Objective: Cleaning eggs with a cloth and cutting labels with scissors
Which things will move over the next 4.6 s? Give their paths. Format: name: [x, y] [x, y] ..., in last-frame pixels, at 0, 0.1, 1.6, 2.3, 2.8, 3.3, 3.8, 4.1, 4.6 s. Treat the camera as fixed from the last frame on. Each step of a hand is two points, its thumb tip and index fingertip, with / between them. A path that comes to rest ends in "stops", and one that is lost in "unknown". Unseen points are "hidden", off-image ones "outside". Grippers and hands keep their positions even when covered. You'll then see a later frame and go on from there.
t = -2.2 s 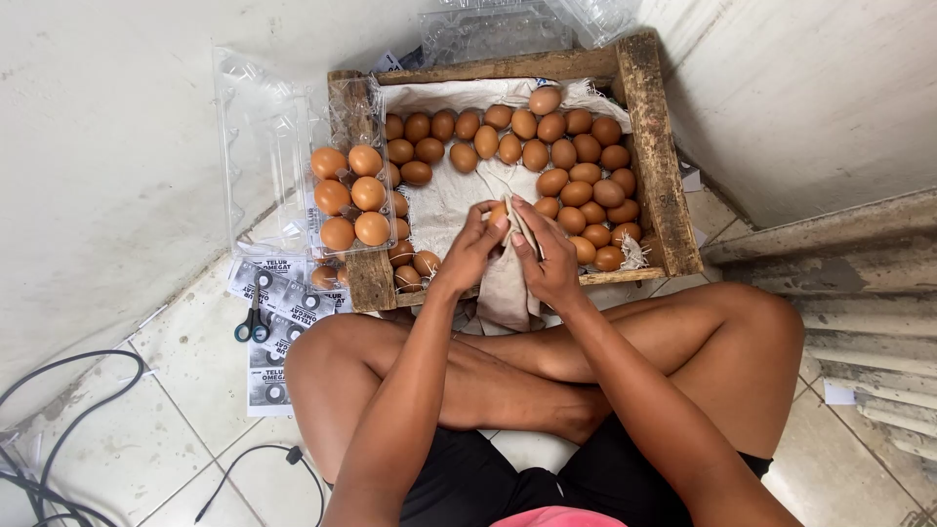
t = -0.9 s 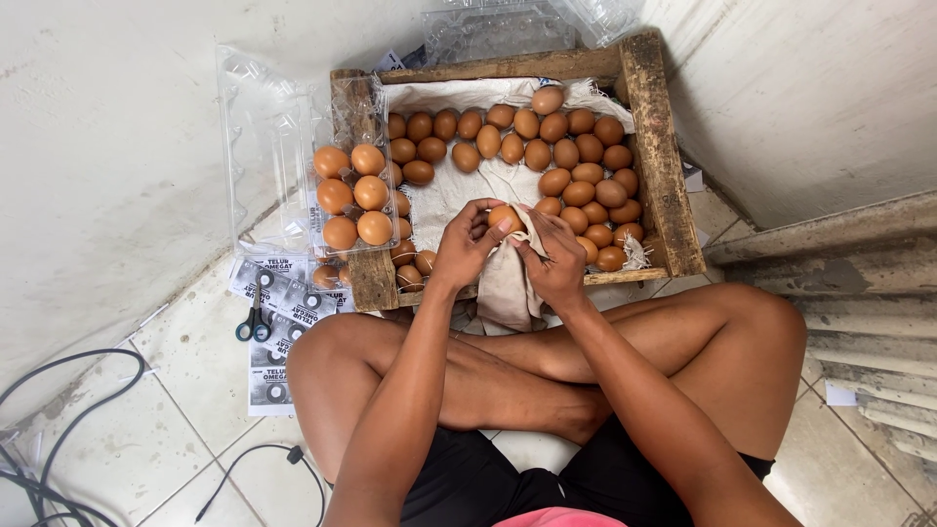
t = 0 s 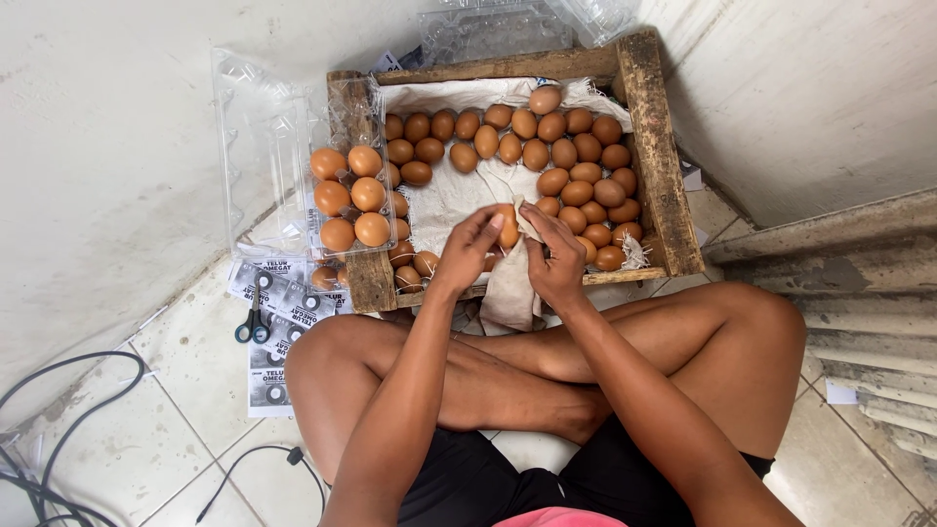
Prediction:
brown egg: [505, 225] [500, 228] [493, 212] [498, 214] [497, 226] [511, 213] [485, 213] [483, 208] [491, 228]
left hand: [497, 217]/[507, 205] [491, 214]/[512, 213] [492, 214]/[490, 189] [496, 220]/[499, 196] [486, 211]/[495, 196] [516, 235]/[510, 189] [476, 210]/[493, 193] [482, 208]/[497, 195] [485, 213]/[498, 238]
right hand: [527, 228]/[518, 209] [504, 249]/[503, 213] [507, 242]/[505, 216] [515, 230]/[522, 209] [520, 235]/[509, 208] [537, 217]/[532, 194] [517, 235]/[507, 208] [509, 247]/[503, 211] [493, 249]/[505, 207]

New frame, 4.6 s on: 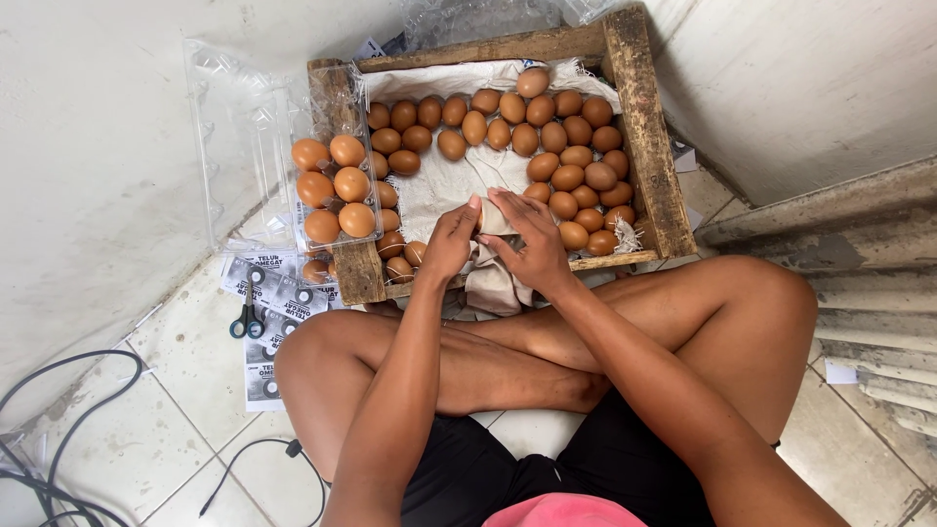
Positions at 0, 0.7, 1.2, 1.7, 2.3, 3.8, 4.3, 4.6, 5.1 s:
brown egg: [477, 217] [480, 213] [481, 210] [494, 207] [485, 213] [468, 200] [484, 209] [498, 212] [485, 203]
left hand: [471, 202]/[486, 226] [468, 202]/[485, 226] [468, 194]/[490, 199] [489, 208]/[493, 172] [497, 231]/[486, 189] [479, 219]/[466, 181] [501, 224]/[490, 195] [514, 235]/[501, 191] [488, 207]/[489, 180]
right hand: [479, 237]/[489, 194] [483, 234]/[492, 195] [484, 235]/[494, 195] [515, 213]/[504, 187] [499, 219]/[492, 191] [484, 229]/[485, 195] [514, 210]/[500, 181] [514, 197]/[497, 203] [508, 212]/[497, 183]

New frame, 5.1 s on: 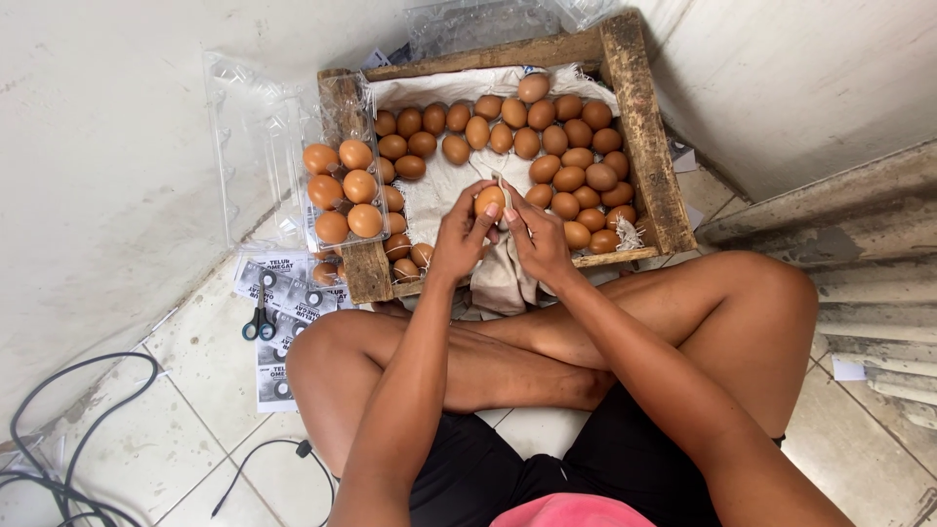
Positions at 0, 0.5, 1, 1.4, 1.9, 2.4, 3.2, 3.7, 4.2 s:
brown egg: [489, 202] [487, 212] [491, 216] [481, 215] [374, 151] [288, 88] [323, 128] stops
left hand: [492, 205]/[493, 180] [485, 217]/[499, 199] [502, 221]/[505, 192] [489, 224]/[488, 195] [360, 152]/[384, 136] [291, 93]/[278, 86] [332, 131]/[299, 121] [401, 62]/[350, 40] [460, 172]/[458, 131]
right hand: [511, 209]/[500, 182] [498, 224]/[491, 192] [487, 237]/[496, 195] [488, 237]/[490, 205] [500, 222]/[493, 212] [497, 225]/[496, 211] [498, 226]/[496, 212] [494, 230]/[493, 225] [485, 253]/[484, 248]

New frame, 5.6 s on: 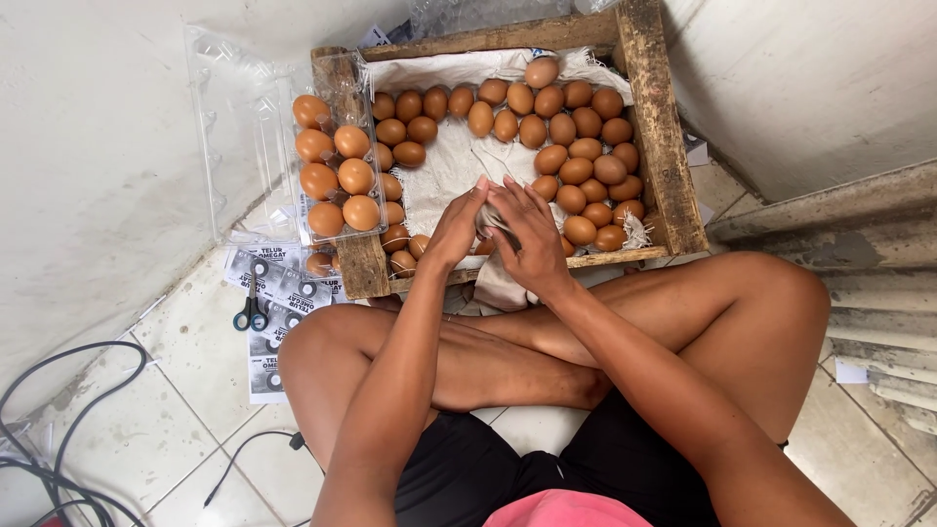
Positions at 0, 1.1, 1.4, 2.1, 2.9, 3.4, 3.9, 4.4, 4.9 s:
brown egg: hidden hidden hidden [490, 195] [488, 179] [500, 181] [488, 169] [485, 168] [497, 182]
beige cloth: [498, 268] [510, 259] [510, 259] [508, 259] [503, 256] stops
left hand: [488, 176]/[511, 198] [496, 205]/[501, 214] [503, 203]/[507, 197] [500, 203]/[500, 181] [499, 188]/[492, 161] [516, 192]/[505, 166] [487, 177]/[493, 156] [465, 160]/[484, 154] [490, 176]/[511, 185]
right hand: [487, 226]/[486, 194] [494, 209]/[515, 204] [486, 221]/[508, 197] [510, 189]/[510, 182] [518, 191]/[515, 173] [531, 178]/[516, 158] [501, 200]/[500, 171] [504, 198]/[497, 175] [516, 193]/[510, 162]

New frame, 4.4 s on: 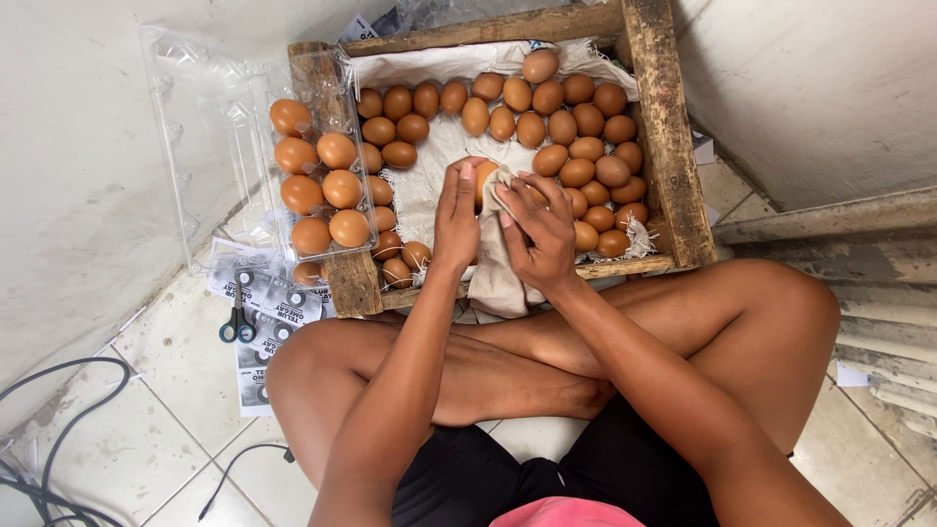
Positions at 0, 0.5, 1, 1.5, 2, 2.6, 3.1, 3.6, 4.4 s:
brown egg: [485, 179] [498, 194] [485, 214] [486, 189] [501, 199] [500, 209] [502, 190] [491, 194] [508, 182]
left hand: [463, 169]/[483, 160] [491, 188]/[512, 195] [467, 186]/[495, 196] [468, 181]/[494, 171] [517, 218]/[492, 156] [509, 206]/[512, 155] [495, 190]/[513, 173] [483, 192]/[509, 193] [514, 202]/[503, 151]
right hand: [505, 212]/[498, 188] [518, 207]/[512, 173] [508, 222]/[495, 198] [504, 217]/[505, 178] [531, 205]/[514, 174] [524, 208]/[513, 179] [513, 210]/[515, 173] [496, 225]/[504, 180] [529, 191]/[513, 191]

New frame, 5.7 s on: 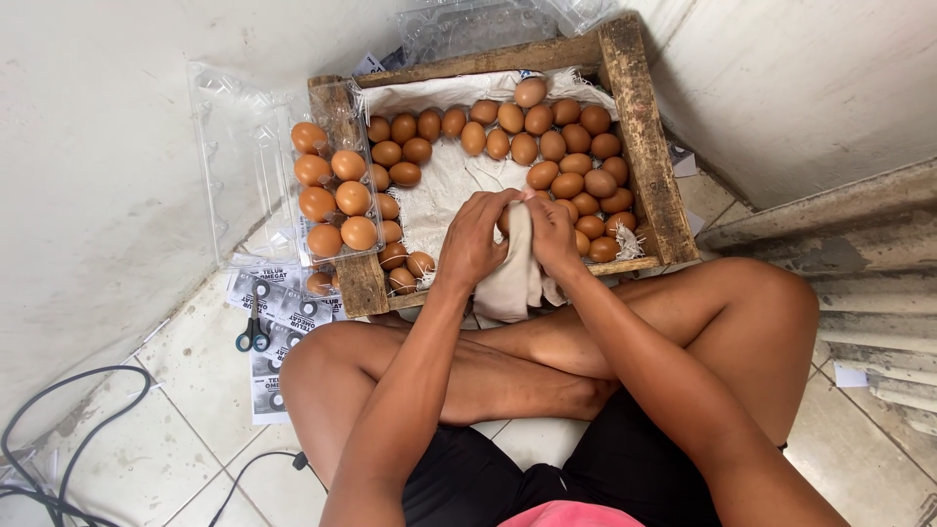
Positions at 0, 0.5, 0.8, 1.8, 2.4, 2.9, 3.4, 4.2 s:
brown egg: [505, 220] [509, 221] [508, 216] [486, 202] [499, 205] [478, 184] hidden hidden
left hand: [512, 231]/[521, 192] [511, 239]/[514, 193] [518, 236]/[509, 188] [490, 202]/[486, 186] [480, 190]/[496, 177] [473, 188]/[474, 158] [504, 225]/[520, 237] [480, 212]/[501, 203]
right hand: [530, 195]/[513, 211] [525, 182]/[517, 213] [533, 183]/[520, 212] [498, 211]/[502, 185] [521, 205]/[514, 175] [496, 222]/[488, 189] [502, 228]/[500, 189] [477, 239]/[483, 201]

